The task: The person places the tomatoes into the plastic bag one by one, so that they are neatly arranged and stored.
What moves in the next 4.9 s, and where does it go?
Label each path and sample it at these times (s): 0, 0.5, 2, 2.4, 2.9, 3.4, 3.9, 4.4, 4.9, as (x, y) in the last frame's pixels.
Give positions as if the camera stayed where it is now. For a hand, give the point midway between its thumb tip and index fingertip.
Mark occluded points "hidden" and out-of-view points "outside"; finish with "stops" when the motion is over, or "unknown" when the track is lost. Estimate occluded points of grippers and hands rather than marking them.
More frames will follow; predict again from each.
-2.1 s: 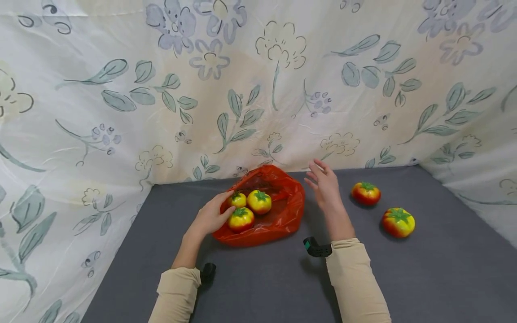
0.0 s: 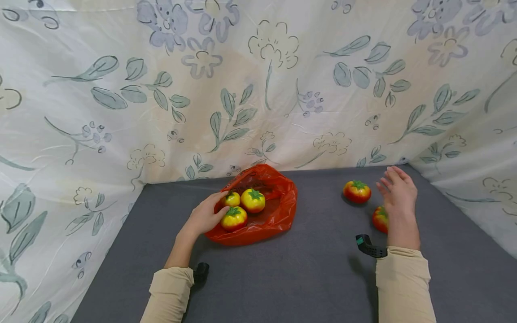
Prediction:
large red and yellow tomato: (385, 219) (385, 219) (385, 219) (388, 220) (386, 220) (386, 215) (390, 201) (387, 196) (379, 186)
right hand: (394, 167) (409, 172) (393, 201) (388, 204) (382, 211) (385, 206) (394, 190) (392, 183) (387, 176)

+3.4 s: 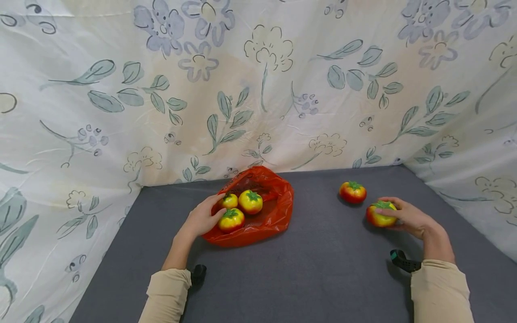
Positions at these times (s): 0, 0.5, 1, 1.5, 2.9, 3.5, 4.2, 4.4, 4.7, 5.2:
large red and yellow tomato: (381, 214) (385, 201) (382, 196) (374, 187) (331, 180) (317, 181) (302, 184) (299, 184) (294, 185) (284, 188)
right hand: (380, 206) (389, 190) (387, 183) (382, 177) (335, 168) (322, 170) (305, 173) (301, 173) (296, 174) (284, 178)

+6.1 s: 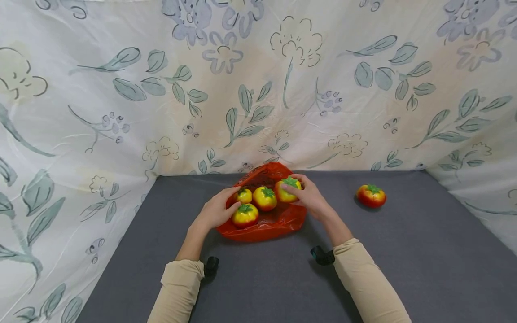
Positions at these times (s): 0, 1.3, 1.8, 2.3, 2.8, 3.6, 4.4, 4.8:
large red and yellow tomato: (288, 190) (272, 198) (272, 201) (271, 204) stops
right hand: (288, 181) (270, 191) (269, 194) (269, 196) (269, 197) (267, 203) (269, 202) (273, 196)

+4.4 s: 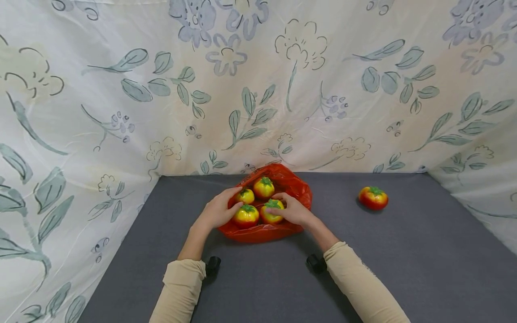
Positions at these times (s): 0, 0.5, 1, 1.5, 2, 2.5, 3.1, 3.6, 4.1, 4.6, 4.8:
right hand: (271, 204) (275, 198) (286, 183) (304, 173) (321, 167) (332, 164) (348, 161) (362, 159) (376, 157) (387, 157) (394, 158)

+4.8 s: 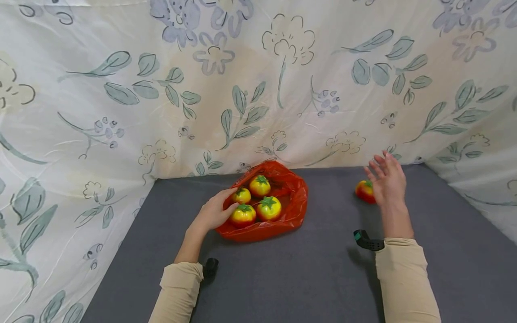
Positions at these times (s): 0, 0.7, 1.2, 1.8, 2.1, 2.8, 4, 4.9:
right hand: (388, 151) (407, 156) (415, 163) (418, 170) (417, 174) (406, 181) (393, 183) (379, 183)

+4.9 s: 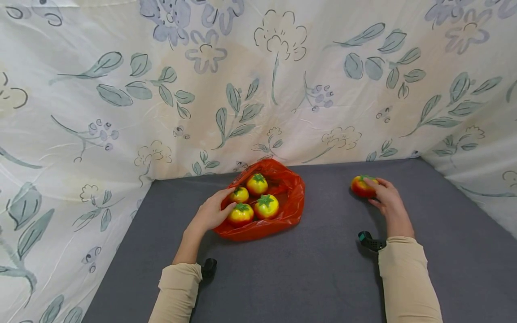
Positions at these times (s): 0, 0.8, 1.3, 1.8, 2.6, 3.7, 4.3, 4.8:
red and yellow tomato: (365, 187) (366, 186) (367, 185) (366, 178) (366, 171) (358, 166) (354, 165) (347, 163)
right hand: (375, 178) (373, 182) (375, 180) (374, 174) (373, 166) (365, 162) (361, 160) (355, 158)

